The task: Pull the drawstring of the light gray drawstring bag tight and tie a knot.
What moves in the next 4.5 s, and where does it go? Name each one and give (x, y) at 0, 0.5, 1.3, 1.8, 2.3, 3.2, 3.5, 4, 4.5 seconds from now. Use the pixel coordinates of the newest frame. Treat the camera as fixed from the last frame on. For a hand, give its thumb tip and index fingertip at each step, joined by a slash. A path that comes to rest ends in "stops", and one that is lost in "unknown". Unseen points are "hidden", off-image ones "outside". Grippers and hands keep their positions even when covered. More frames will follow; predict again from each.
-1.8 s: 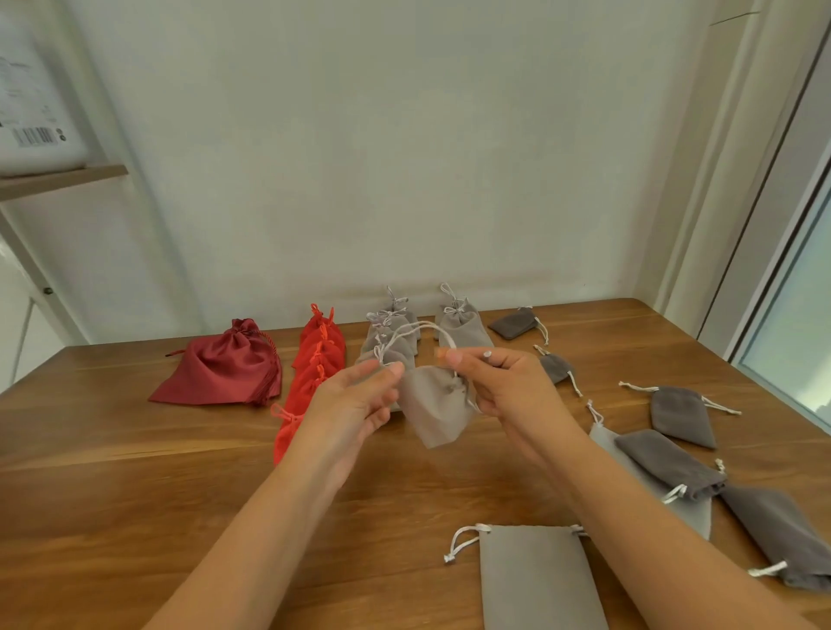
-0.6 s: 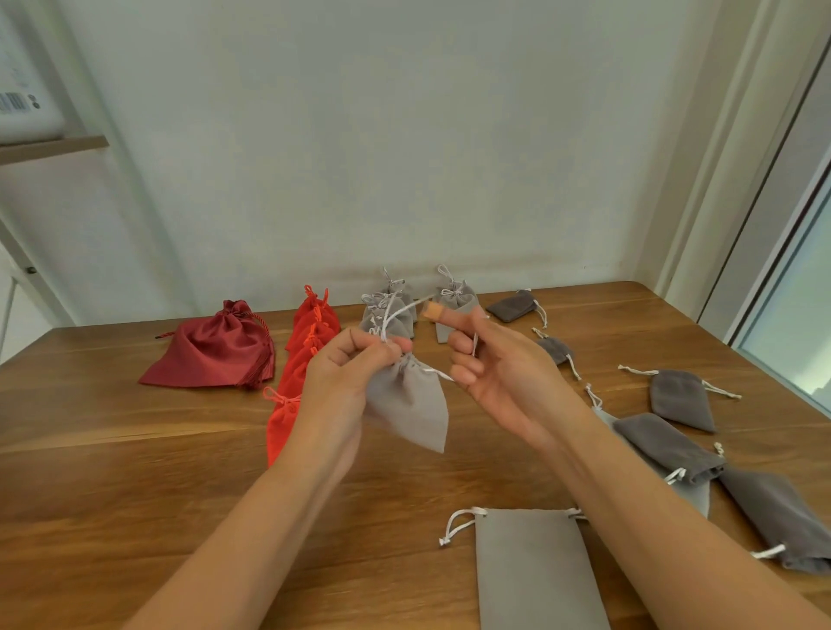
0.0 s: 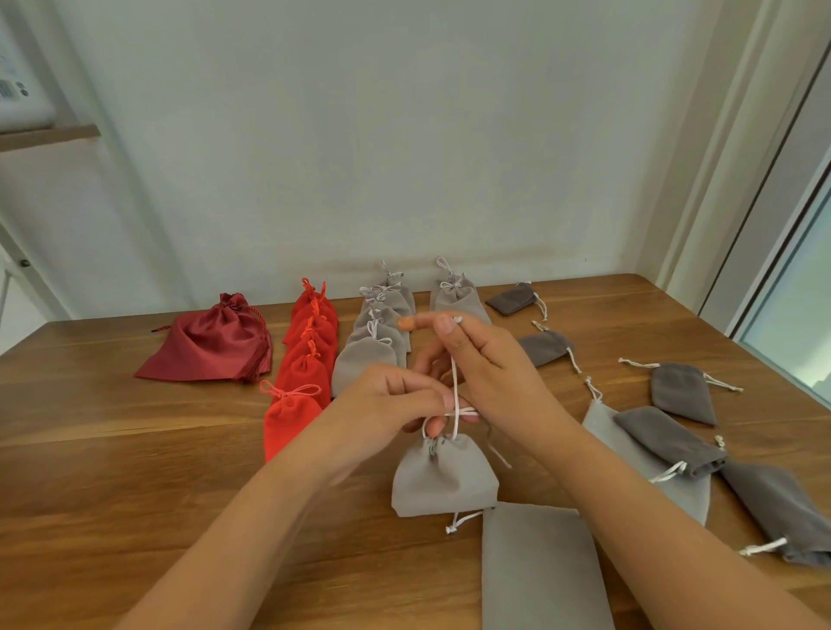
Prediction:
small light gray drawstring bag: (444, 478) (436, 407) (440, 401) (438, 407) (430, 379) (469, 383) (469, 374) (458, 402) (422, 454)
left hand: (462, 404)/(461, 433) (412, 350)/(423, 364) (411, 363)/(420, 353) (415, 353)/(410, 345) (420, 351)/(419, 343) (450, 380)/(452, 377) (451, 377)/(451, 373) (436, 353)/(438, 361) (429, 370)/(417, 411)
right hand: (437, 317)/(402, 322) (422, 356)/(413, 344) (423, 364)/(415, 358) (420, 358)/(403, 342) (447, 337)/(444, 343) (473, 323)/(469, 321) (502, 309)/(480, 301) (461, 345)/(449, 342) (433, 342)/(414, 328)

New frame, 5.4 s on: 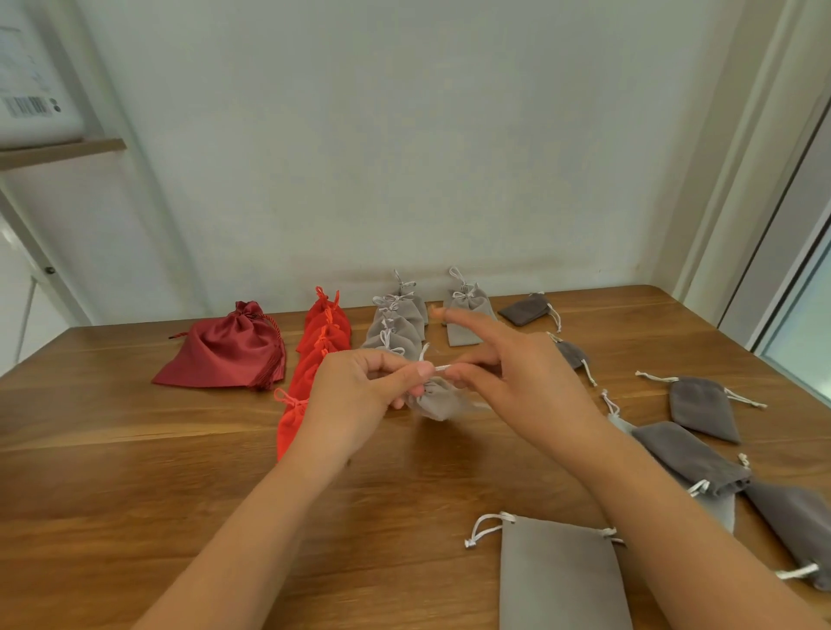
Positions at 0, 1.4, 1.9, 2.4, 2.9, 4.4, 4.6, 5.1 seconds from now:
small light gray drawstring bag: (440, 399) (456, 406) (447, 411) (449, 438) (445, 429) (449, 374) (458, 391) (449, 394)
left hand: (431, 363)/(426, 384) (442, 387)/(452, 373) (429, 384)/(433, 385) (442, 390)/(448, 387) (444, 382)/(446, 367) (432, 372)/(433, 379) (439, 387)/(442, 399) (417, 358)/(436, 371)
right hand: (443, 366)/(429, 302) (440, 364)/(430, 359) (434, 373)/(427, 378) (454, 382)/(439, 385) (458, 375)/(439, 378) (481, 336)/(467, 337) (484, 334)/(477, 340) (471, 339)/(469, 346)

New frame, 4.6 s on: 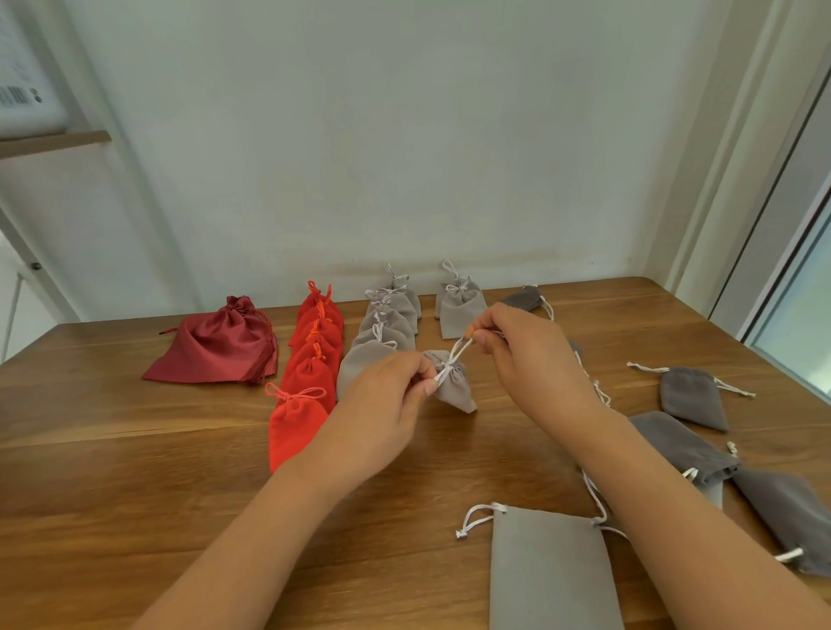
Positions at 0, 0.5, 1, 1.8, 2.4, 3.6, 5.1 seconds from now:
small light gray drawstring bag: (451, 383) (441, 386) (437, 373) (465, 424) (435, 407) (417, 450) (401, 454)
left hand: (432, 380)/(434, 391) (409, 350)/(427, 363) (423, 359)/(422, 380) (451, 384)/(457, 353) (445, 361)/(448, 330) (435, 374)/(452, 406) (439, 373)/(436, 406)
right hand: (476, 326)/(469, 332) (464, 331)/(461, 338) (473, 326)/(466, 329) (446, 346)/(441, 345) (455, 324)/(443, 331) (433, 383)/(412, 357) (428, 346)/(433, 377)

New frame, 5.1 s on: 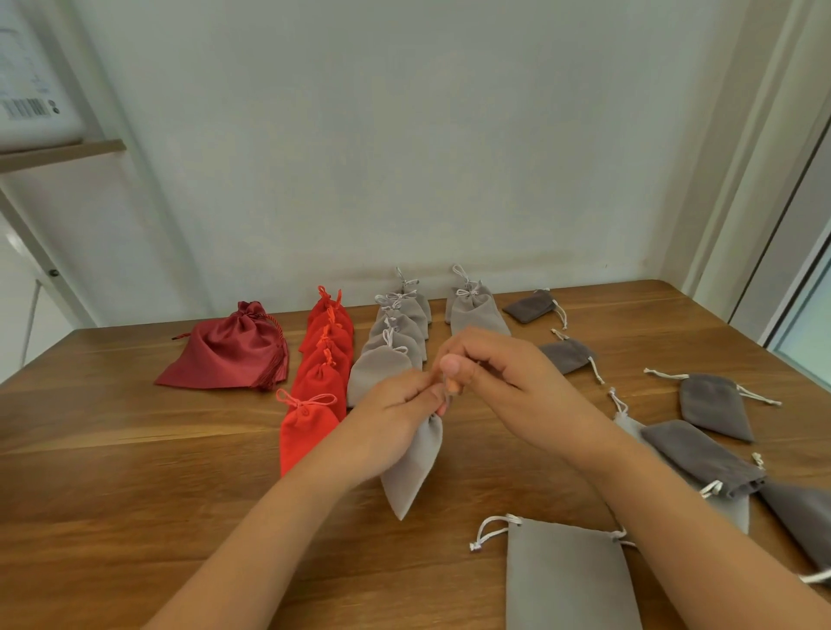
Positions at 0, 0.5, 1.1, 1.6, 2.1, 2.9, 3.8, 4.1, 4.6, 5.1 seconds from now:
small light gray drawstring bag: (413, 465) (431, 466) (444, 439) (433, 457) (423, 441) (438, 445) (437, 437) (435, 432) (441, 420) (435, 421)
left hand: (450, 381)/(448, 415) (455, 378)/(454, 412) (441, 367)/(458, 392) (451, 373)/(456, 404) (440, 373)/(448, 384) (436, 373)/(440, 385) (434, 378)/(429, 407) (432, 374)/(443, 382) (445, 377)/(440, 371) (438, 385)/(450, 365)
right hand: (440, 354)/(445, 385) (450, 345)/(443, 376) (447, 377)/(443, 362) (448, 409)/(445, 374) (436, 394)/(437, 362) (439, 379)/(432, 357) (445, 401)/(427, 379) (442, 370)/(424, 355) (439, 358)/(434, 361) (445, 384)/(433, 395)

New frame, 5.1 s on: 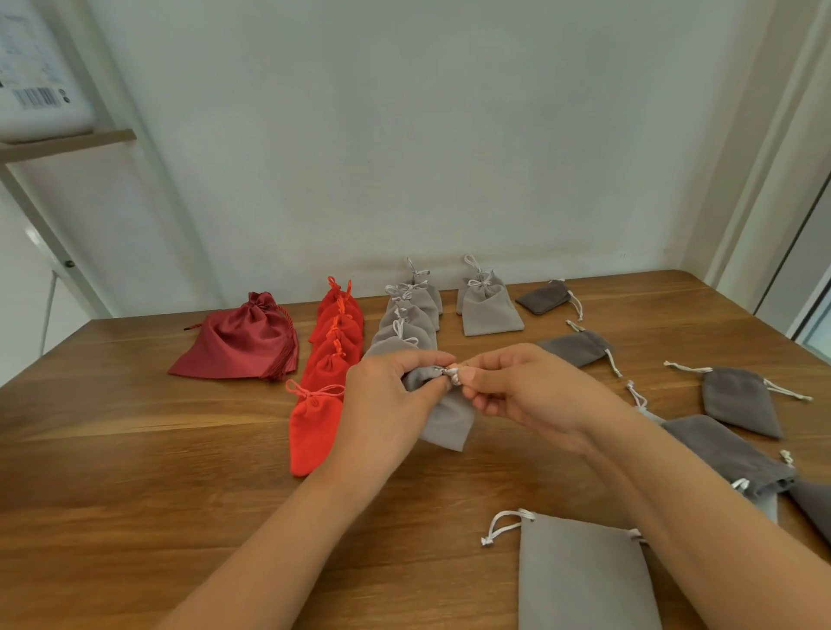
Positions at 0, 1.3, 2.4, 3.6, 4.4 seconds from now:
small light gray drawstring bag: (447, 413) (417, 363) (464, 399) (496, 405) (496, 327)
left hand: (450, 376)/(462, 356) (439, 355)/(436, 357) (448, 364)/(449, 383) (499, 381)/(490, 388) (475, 318)/(475, 314)
right hand: (457, 375)/(444, 387) (459, 363)/(439, 356) (473, 336)/(470, 344) (506, 316)/(508, 324) (592, 357)/(582, 331)

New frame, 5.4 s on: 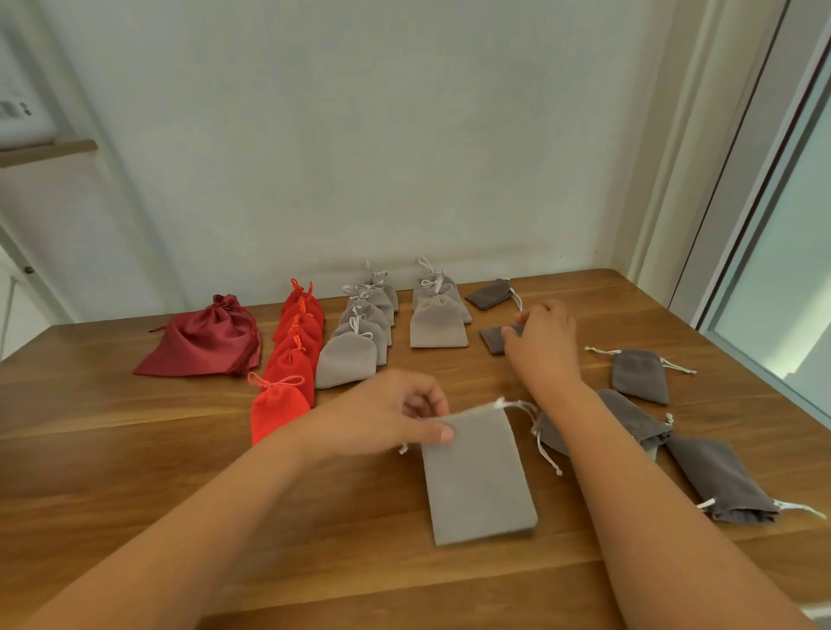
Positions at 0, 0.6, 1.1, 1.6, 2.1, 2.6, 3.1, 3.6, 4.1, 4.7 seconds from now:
light gray drawstring bag with white cords: (476, 474) (399, 393) (369, 375) (375, 387) (374, 446) (375, 438) (374, 438) (379, 439) (382, 435) (386, 438)
left hand: (455, 437)/(451, 424) (368, 357)/(382, 340) (336, 339)/(348, 318) (317, 343)/(356, 333) (395, 353)/(403, 353) (382, 340)/(389, 341) (381, 337)/(391, 342) (385, 345)/(391, 348) (385, 350)/(391, 352) (392, 364)/(395, 359)
right hand: (512, 323)/(525, 312) (428, 351)/(418, 368) (451, 337)/(443, 328) (416, 344)/(412, 344) (389, 352)/(391, 353) (391, 334)/(382, 322) (388, 332)/(381, 325) (396, 324)/(389, 318) (399, 321)/(391, 317) (399, 324)/(396, 320)

